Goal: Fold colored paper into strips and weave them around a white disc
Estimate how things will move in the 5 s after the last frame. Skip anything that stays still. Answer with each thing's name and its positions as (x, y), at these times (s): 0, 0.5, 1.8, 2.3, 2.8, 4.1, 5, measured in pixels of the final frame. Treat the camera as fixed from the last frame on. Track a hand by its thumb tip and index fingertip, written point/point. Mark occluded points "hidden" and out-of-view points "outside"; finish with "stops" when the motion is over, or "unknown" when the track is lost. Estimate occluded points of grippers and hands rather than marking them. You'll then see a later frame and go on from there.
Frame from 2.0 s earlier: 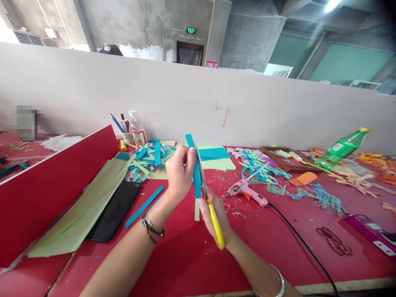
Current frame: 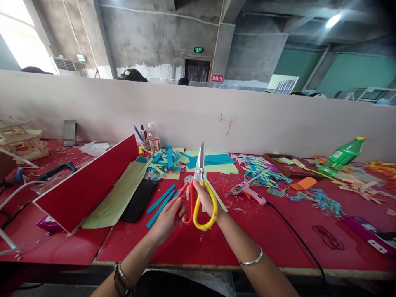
scissors with red and yellow handles: (199, 186) (189, 193) (126, 200) (134, 202) (138, 199) (134, 203) (134, 203)
light green paper strip: (204, 198) (204, 198) (204, 198) (204, 198) (204, 194) (219, 236) (207, 258)
left hand: (183, 199)/(188, 199) (174, 199)/(175, 202) (104, 215)/(109, 208) (116, 204)/(118, 205) (135, 206)/(129, 198) (212, 242)/(214, 248) (190, 241)/(185, 246)
right hand: (195, 180)/(189, 196) (191, 203)/(188, 205) (199, 229)/(195, 232) (199, 230)/(195, 232) (204, 212)/(200, 203) (243, 212)/(236, 204) (214, 233)/(212, 247)

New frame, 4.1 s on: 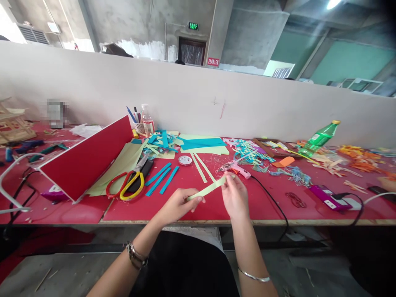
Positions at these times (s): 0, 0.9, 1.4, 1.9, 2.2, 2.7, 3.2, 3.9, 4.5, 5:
light green paper strip: (207, 190) (198, 206) (182, 205) (189, 199) (184, 200) (185, 200) (183, 203) (187, 204) (187, 204) (187, 198)
left hand: (203, 197)/(204, 204) (184, 200)/(180, 205) (189, 196)/(190, 203) (186, 199)/(182, 202) (189, 201)/(187, 204) (188, 199)/(187, 187) (185, 198)/(183, 202) (187, 202)/(187, 201) (184, 199)/(183, 203) (182, 195)/(182, 201)
right hand: (228, 177)/(224, 172) (204, 192)/(203, 203) (191, 201)/(193, 207) (195, 199)/(195, 193) (190, 203)/(188, 198) (191, 203)/(194, 210) (191, 205)/(193, 205) (195, 200)/(194, 203) (194, 207)/(194, 206) (198, 196)/(205, 205)

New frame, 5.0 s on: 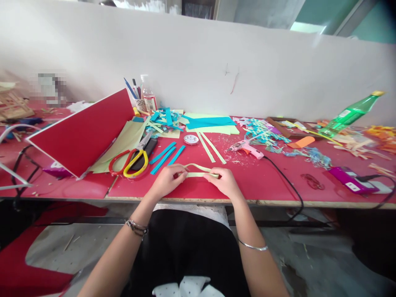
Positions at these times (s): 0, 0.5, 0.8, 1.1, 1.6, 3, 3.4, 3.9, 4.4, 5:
light green paper strip: (196, 172) (195, 180) (191, 180) (191, 177) (191, 174) (191, 172) (192, 172) (195, 170) (200, 170) (199, 167)
left hand: (187, 173)/(188, 179) (189, 179)/(187, 186) (189, 180)/(188, 188) (189, 176)/(188, 177) (190, 176)/(190, 172) (186, 170)/(185, 176) (185, 170)/(184, 178) (183, 168)/(182, 174) (182, 167)/(181, 174) (179, 166)/(179, 173)
right hand: (205, 175)/(212, 183) (196, 182)/(197, 173) (193, 180)/(194, 183) (196, 176)/(197, 180) (196, 174)/(194, 177) (198, 172)/(196, 177) (198, 173)/(198, 179) (210, 173)/(210, 179) (221, 171)/(219, 177) (227, 169)/(228, 177)

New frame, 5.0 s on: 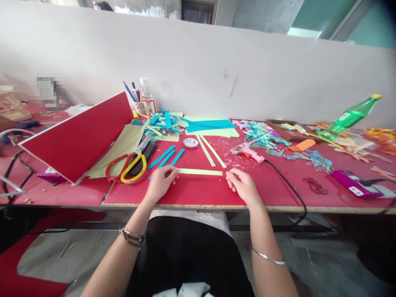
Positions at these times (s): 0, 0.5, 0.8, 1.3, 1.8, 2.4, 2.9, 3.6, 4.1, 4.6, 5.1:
light green paper strip: (199, 172) (190, 177) (198, 177) (200, 175) (201, 175) (198, 173) (192, 170) (189, 166) stops
light green paper strip: (206, 151) (206, 151) (206, 151) (206, 151) (206, 151) (206, 151) (206, 151) (216, 138) (216, 153) (215, 156) (224, 147)
left hand: (179, 170)/(178, 177) (184, 175)/(184, 181) (182, 174)/(182, 179) (180, 172)/(180, 177) (179, 171)/(178, 177) (178, 171)/(177, 178) (174, 171)/(173, 176) (174, 165)/(164, 148) (199, 160)/(204, 147) (197, 174)/(198, 177) (195, 173)/(202, 171)
right hand: (228, 173)/(229, 182) (194, 179)/(193, 184) (216, 179)/(216, 187) (222, 179)/(221, 183) (226, 178)/(225, 183) (225, 178)/(224, 185) (214, 165)/(199, 157) (220, 137)/(215, 132) (221, 152)/(222, 139) (226, 149)/(231, 138) (216, 162)/(212, 172)

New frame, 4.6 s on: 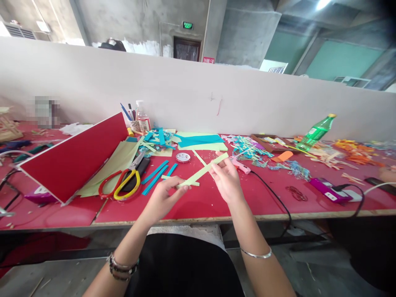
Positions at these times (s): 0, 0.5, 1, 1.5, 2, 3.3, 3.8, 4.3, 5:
light green paper strip: (204, 171) (211, 162) (209, 178) (189, 173) (173, 181) (180, 179) (182, 180) (185, 182) (186, 183)
left hand: (188, 187)/(189, 191) (187, 187)/(194, 184) (196, 203)/(199, 230) (194, 184)/(194, 174) (193, 179)/(196, 181) (185, 177)/(182, 176) (189, 180)/(185, 180) (187, 180)/(186, 182) (182, 178)/(182, 182)
right hand: (213, 164)/(217, 154) (206, 175)/(202, 185) (215, 169)/(207, 169) (198, 185)/(196, 196) (192, 192)/(191, 193) (195, 191)/(197, 197) (192, 189)/(194, 192) (193, 187)/(191, 187) (192, 186)/(190, 194)

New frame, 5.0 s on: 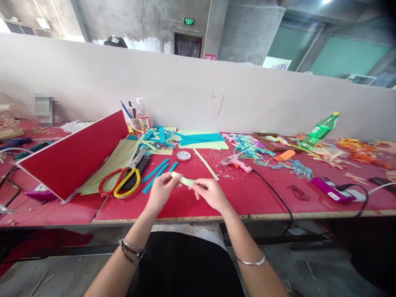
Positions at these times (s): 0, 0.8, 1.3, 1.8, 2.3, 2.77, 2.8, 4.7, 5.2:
left hand: (182, 176)/(182, 180) (171, 173)/(173, 184) (168, 173)/(170, 183) (166, 172)/(169, 181) (166, 172)/(169, 182) (198, 202)/(197, 183) (199, 204)/(197, 184) (188, 162)/(189, 165) (184, 161)/(185, 163)
right hand: (192, 185)/(190, 192) (197, 185)/(197, 192) (208, 178)/(207, 185) (212, 177)/(210, 185) (209, 180)/(210, 189) (208, 178)/(205, 179) (210, 177)/(207, 176) (206, 167)/(195, 163) (203, 164)/(196, 167)

